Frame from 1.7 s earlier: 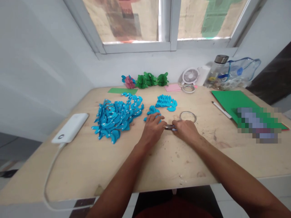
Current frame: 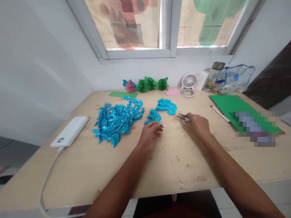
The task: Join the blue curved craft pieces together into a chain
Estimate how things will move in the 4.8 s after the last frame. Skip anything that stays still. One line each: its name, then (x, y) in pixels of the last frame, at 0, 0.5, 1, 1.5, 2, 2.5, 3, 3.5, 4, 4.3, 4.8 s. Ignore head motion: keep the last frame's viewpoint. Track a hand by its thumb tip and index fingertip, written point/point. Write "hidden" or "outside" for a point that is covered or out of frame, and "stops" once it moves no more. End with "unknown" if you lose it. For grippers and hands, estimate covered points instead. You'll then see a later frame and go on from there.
blue-handled thread snips: (185, 118) (189, 119) (193, 120) stops
short chain of blue curved pieces: (157, 117) (157, 117) (157, 117) (157, 117) (157, 120) (162, 124) (168, 132) (166, 131) stops
left hand: (162, 124)/(161, 125) (166, 126)/(166, 126) (166, 126)/(169, 125) (166, 126)/(169, 127) (156, 120)/(155, 118) (162, 127)/(162, 125) (164, 128)/(162, 126) (164, 128)/(162, 126) (166, 129)/(164, 126) (163, 126)/(161, 123) (165, 128)/(162, 124)
right hand: (186, 121)/(187, 119) (185, 118)/(184, 117) (173, 126)/(170, 126) (172, 126)/(172, 128) (173, 124)/(173, 126) (173, 126)/(170, 120) (172, 130)/(168, 123) (171, 131)/(167, 124) (170, 131)/(168, 123) (172, 129)/(168, 122) (169, 130)/(167, 124)

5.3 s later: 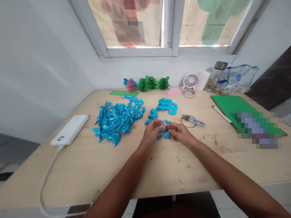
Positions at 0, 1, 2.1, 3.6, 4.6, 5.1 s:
left hand: (164, 126)/(161, 123) (160, 123)/(158, 121) (159, 123)/(156, 121) (155, 120)/(155, 120) (162, 122)/(161, 127) (165, 125)/(165, 130)
right hand: (168, 132)/(165, 129) (169, 128)/(166, 130) (164, 138)/(159, 136) (168, 127)/(164, 129) (170, 125)/(167, 127) (169, 128)/(168, 130)

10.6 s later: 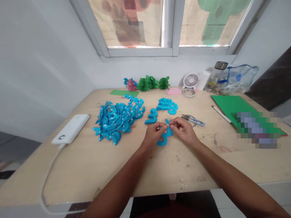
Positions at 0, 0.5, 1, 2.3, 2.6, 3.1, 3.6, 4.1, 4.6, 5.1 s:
short chain of blue curved pieces: (166, 132) (166, 132) (166, 132) (169, 127) stops

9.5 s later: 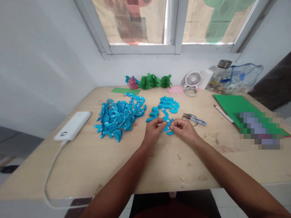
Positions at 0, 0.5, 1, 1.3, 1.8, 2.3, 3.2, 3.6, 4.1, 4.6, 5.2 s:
left hand: (167, 122)/(166, 123) (168, 124)/(169, 126) (168, 125)/(170, 127) (169, 126)/(171, 127) (171, 126)/(172, 126) (172, 126)/(172, 125) (172, 126)/(172, 125) (172, 126)/(171, 125) (172, 126)/(170, 126) (167, 123)/(166, 123) (168, 122)/(166, 119)
right hand: (170, 127)/(171, 129) (172, 124)/(173, 126) (172, 124)/(173, 125) (172, 125)/(172, 126) (173, 124)/(173, 125) (173, 123)/(173, 125) (173, 123)/(173, 125) (174, 123)/(173, 125) (173, 124)/(173, 126) (178, 119)/(176, 117) (172, 126)/(176, 130)

